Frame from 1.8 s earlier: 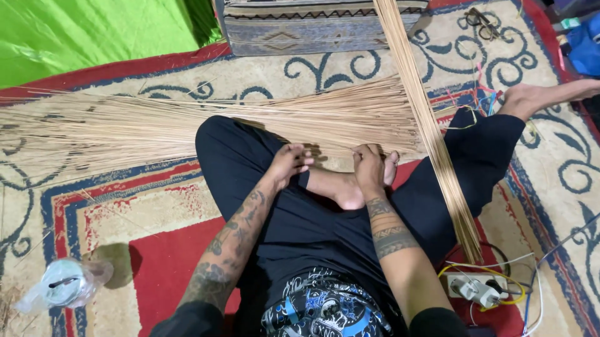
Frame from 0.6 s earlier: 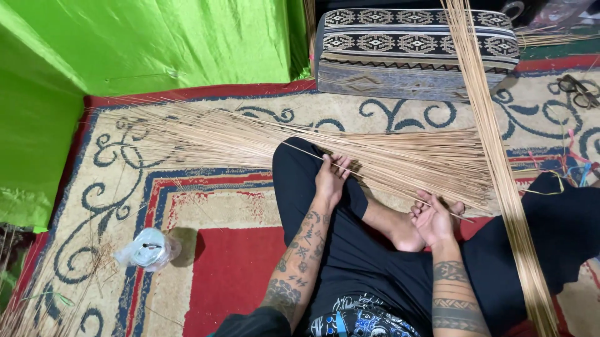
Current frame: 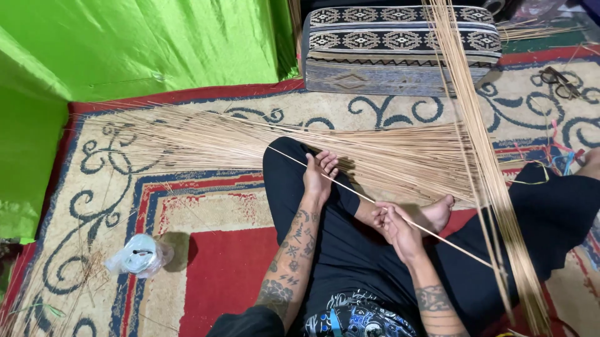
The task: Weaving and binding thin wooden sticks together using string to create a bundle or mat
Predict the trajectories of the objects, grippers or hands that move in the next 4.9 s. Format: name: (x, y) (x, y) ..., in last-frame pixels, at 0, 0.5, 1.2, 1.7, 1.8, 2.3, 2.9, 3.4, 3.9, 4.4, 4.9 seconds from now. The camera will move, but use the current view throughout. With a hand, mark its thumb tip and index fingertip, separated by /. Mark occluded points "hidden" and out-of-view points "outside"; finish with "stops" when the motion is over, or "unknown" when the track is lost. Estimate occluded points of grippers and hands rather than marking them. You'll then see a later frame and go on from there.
thin wooden stick: (311, 169) (290, 160) (288, 161) (280, 158) (280, 158) (380, 184) (369, 199) (352, 199) (347, 195) (349, 200) (352, 196)
left hand: (307, 154)/(328, 152) (303, 155)/(321, 154) (291, 154)/(317, 148) (292, 154)/(316, 146) (296, 153)/(317, 146) (316, 154)/(327, 153) (322, 163)/(333, 161) (300, 148)/(305, 149) (309, 150)/(318, 147) (337, 182)/(343, 184) (345, 185)/(358, 187)
right hand: (390, 208)/(378, 202) (413, 206)/(406, 203) (499, 236)/(486, 233) (444, 219)/(440, 220) (429, 217)/(426, 216) (507, 231)/(491, 229) (411, 226)/(393, 221) (386, 241)/(384, 231) (397, 236)/(374, 233) (379, 235)/(364, 237) (393, 231)/(367, 231)

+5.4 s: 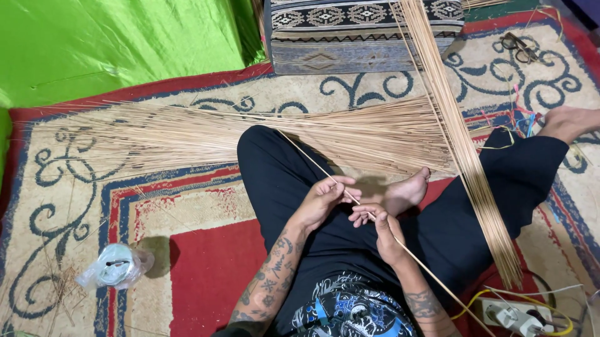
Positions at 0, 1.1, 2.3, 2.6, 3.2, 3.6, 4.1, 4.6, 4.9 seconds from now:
thin wooden stick: (341, 187) (365, 205) (294, 172) (267, 161) (257, 149) (253, 146) (272, 150) (307, 166) (328, 180)
left hand: (344, 183)/(354, 180) (318, 175)/(327, 165) (330, 184)/(336, 174) (332, 185)/(336, 170) (317, 178)/(318, 163) (314, 175)/(318, 171) (331, 180)/(341, 166) (314, 169)/(324, 164) (317, 168)/(321, 158)
right hand: (386, 214)/(354, 208) (412, 205)/(397, 187) (416, 202)/(405, 189) (416, 199)/(408, 188) (412, 199)/(401, 189) (424, 200)/(408, 189) (413, 202)/(401, 190) (409, 202)/(403, 194) (404, 200)/(397, 189)

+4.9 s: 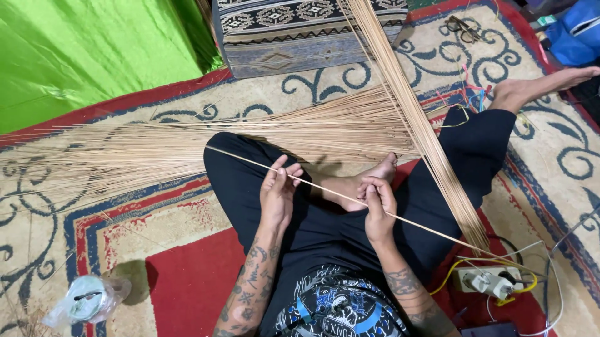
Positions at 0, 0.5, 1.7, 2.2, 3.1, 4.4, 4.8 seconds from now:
thin wooden stick: (295, 178) (309, 188) (311, 188) (322, 190) (325, 193) (317, 187) (299, 183)
left hand: (283, 168)/(287, 158) (294, 175)/(300, 168) (295, 174)/(302, 175) (314, 186)/(317, 183) (312, 183)/(321, 174) (295, 173)/(297, 167) (293, 175)/(296, 171)
right hand: (370, 187)/(363, 178) (364, 192)/(357, 179) (365, 196)/(359, 183) (361, 194)/(353, 184) (362, 197)/(353, 180) (374, 198)/(366, 179) (377, 196)/(368, 183)

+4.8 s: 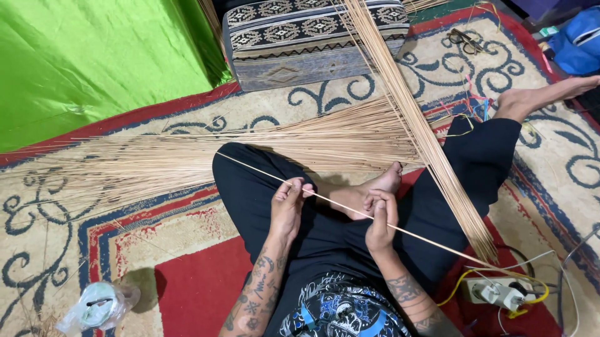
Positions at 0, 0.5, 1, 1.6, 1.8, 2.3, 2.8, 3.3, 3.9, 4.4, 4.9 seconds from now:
thin wooden stick: (305, 190) (266, 174) (225, 169) (327, 189) (307, 197) (307, 192) (309, 189) (317, 190) (309, 194) (323, 202) (317, 200)
left hand: (298, 183)/(302, 179) (316, 193)/(316, 186) (281, 177)/(285, 172) (273, 177)/(279, 169) (304, 189)/(314, 184) (323, 193)/(331, 191) (295, 180)/(302, 175) (316, 189)/(323, 180) (294, 183)/(303, 177) (325, 199)/(332, 191) (289, 183)/(295, 183)
right hand: (381, 203)/(372, 190) (370, 202)/(360, 189) (388, 195)/(371, 188) (401, 194)/(393, 186) (370, 198)/(353, 195) (369, 199)/(356, 189) (368, 201)/(364, 188) (362, 203)/(353, 189) (373, 203)/(359, 193) (372, 201)/(360, 190) (386, 203)/(370, 191)

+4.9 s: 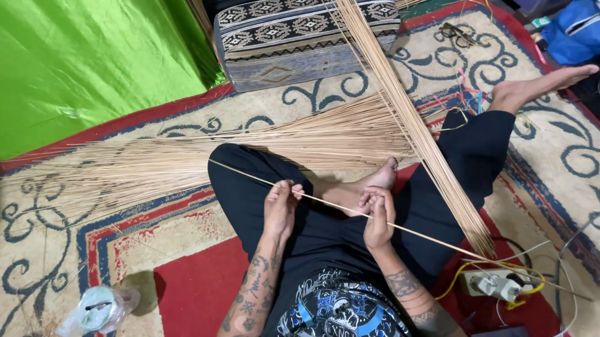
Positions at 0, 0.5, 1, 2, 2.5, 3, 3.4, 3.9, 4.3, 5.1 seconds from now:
thin wooden stick: (314, 198) (265, 183) (205, 198) (399, 138) (389, 129) hidden hidden hidden hidden hidden
thin wooden stick: hidden hidden hidden hidden hidden hidden hidden (293, 169) (273, 171) (190, 182)
left hand: (286, 183)/(292, 182) (312, 196)/(315, 190) (238, 186)/(236, 181) (307, 194)/(307, 186) (311, 171)/(308, 157) (294, 155)/(296, 152) (284, 150)/(289, 144) (339, 195)/(331, 180) (299, 179)/(303, 172) (262, 189)/(269, 176)
right hand: (382, 200)/(366, 188) (366, 197)/(353, 186) (362, 190)/(386, 179) (419, 188)/(420, 181) (400, 181)/(406, 171) (353, 209)/(350, 197) (354, 210)/(351, 196) (372, 189)/(361, 180) (366, 200)/(352, 192) (374, 197)/(357, 193)

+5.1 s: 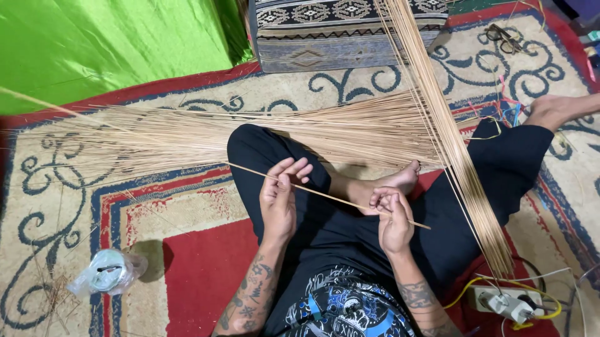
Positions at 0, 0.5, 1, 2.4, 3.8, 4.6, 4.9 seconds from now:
thin wooden stick: (211, 157) (223, 151) (248, 158) (350, 202) (337, 196) (344, 201) (345, 196)
left hand: (284, 174)/(292, 161) (311, 180)/(318, 183) (322, 183)/(327, 184) (328, 185)/(337, 183) (321, 180)/(331, 179) (331, 185)/(335, 183) (349, 196)/(350, 199)
right hand: (396, 196)/(378, 190) (393, 199)/(378, 188) (391, 200)/(374, 192) (370, 203)/(364, 193) (372, 204)/(363, 188) (358, 207)/(356, 193) (362, 206)/(350, 198)

